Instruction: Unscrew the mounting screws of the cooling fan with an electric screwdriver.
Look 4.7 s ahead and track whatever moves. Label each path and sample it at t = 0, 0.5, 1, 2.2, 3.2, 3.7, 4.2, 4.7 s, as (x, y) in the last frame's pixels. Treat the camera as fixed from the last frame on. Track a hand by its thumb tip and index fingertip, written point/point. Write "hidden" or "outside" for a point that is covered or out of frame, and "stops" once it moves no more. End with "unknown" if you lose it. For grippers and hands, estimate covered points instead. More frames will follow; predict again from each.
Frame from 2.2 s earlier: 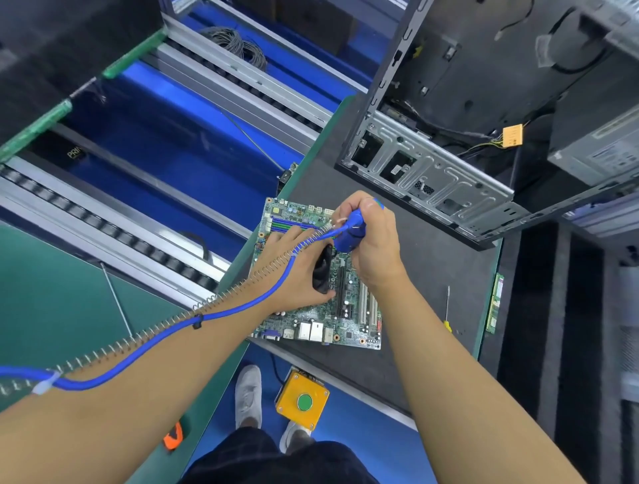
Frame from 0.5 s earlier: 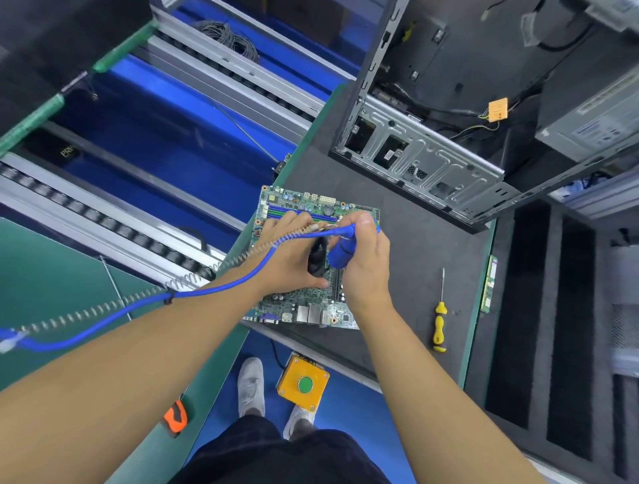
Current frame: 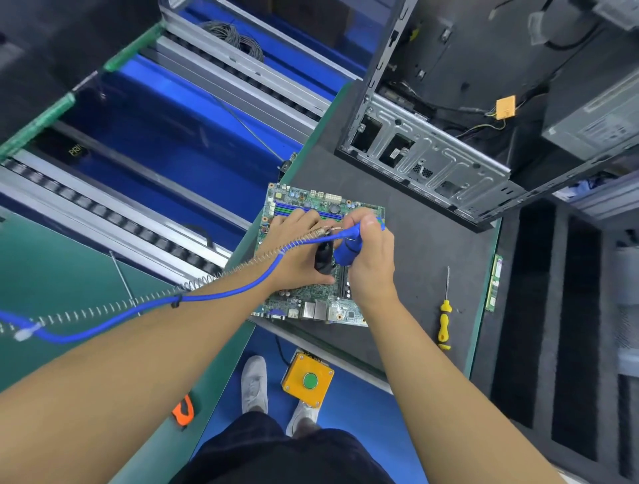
blue electric screwdriver: (348, 245) (348, 242) (376, 228) (293, 191) (275, 199) (269, 203) stops
left hand: (334, 283)/(325, 242) (336, 281)/(330, 229) (336, 289)/(328, 234) (295, 282)/(289, 217) (293, 276)/(284, 219) (293, 274)/(285, 225) (295, 273)/(285, 227) (295, 286)/(284, 221)
right hand: (362, 218)/(344, 237) (355, 213)/(341, 231) (397, 189)/(367, 211) (305, 148)/(290, 175) (273, 165)/(273, 193) (266, 171)/(261, 192) (267, 173)/(263, 198) (264, 170)/(268, 198)

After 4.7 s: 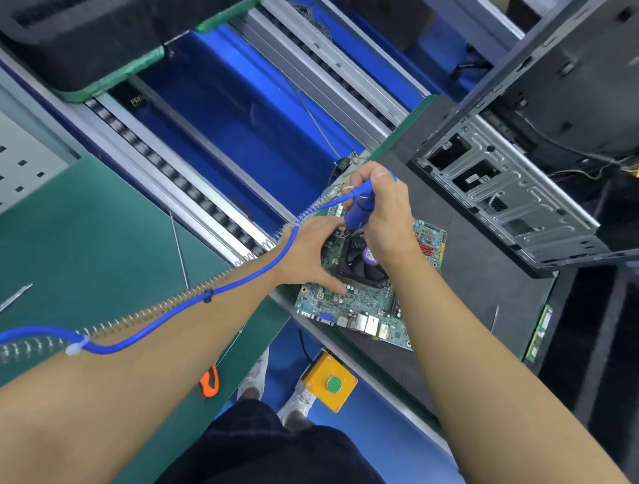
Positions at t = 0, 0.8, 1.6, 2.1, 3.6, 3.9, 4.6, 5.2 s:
blue electric screwdriver: (360, 208) (354, 204) (362, 203) (364, 233) hidden (438, 222) (267, 233) (84, 303)
right hand: (367, 173)/(355, 199) (367, 172)/(354, 193) (368, 170)/(356, 197) (371, 200)/(356, 225) unknown

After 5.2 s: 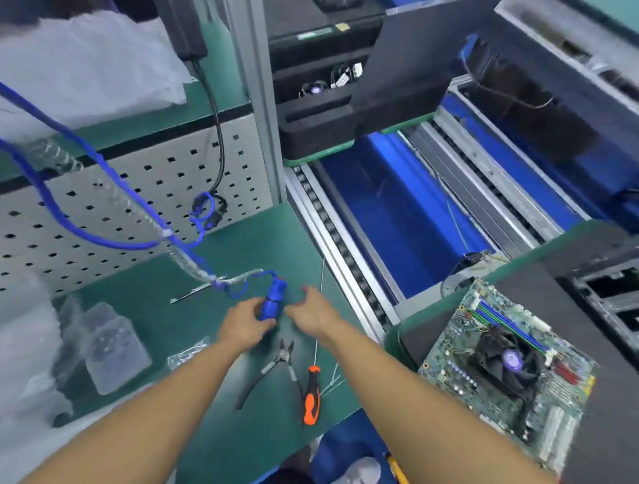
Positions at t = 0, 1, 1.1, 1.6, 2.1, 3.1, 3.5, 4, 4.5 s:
blue electric screwdriver: (271, 304) (294, 333) (294, 333) (294, 333) hidden hidden hidden hidden hidden
black cooling fan: (509, 361) (509, 361) (509, 361) (507, 361) (555, 353) outside outside outside outside
green motherboard: (511, 374) (511, 374) (511, 374) (511, 374) (511, 374) (478, 380) stops
left hand: (273, 323)/(271, 305) (414, 311)/(429, 305) (449, 328)/(467, 312) (491, 390)/(512, 326) (530, 381)/(552, 321) (588, 381)/(590, 363) (560, 369)/(569, 348) (525, 326)/(510, 293) (501, 307)/(466, 296)
right hand: (285, 309)/(301, 288) (426, 308)/(424, 299) (459, 320)/(470, 301) (486, 389)/(517, 346) (526, 381)/(558, 326) outside outside outside (578, 413)/(598, 432)

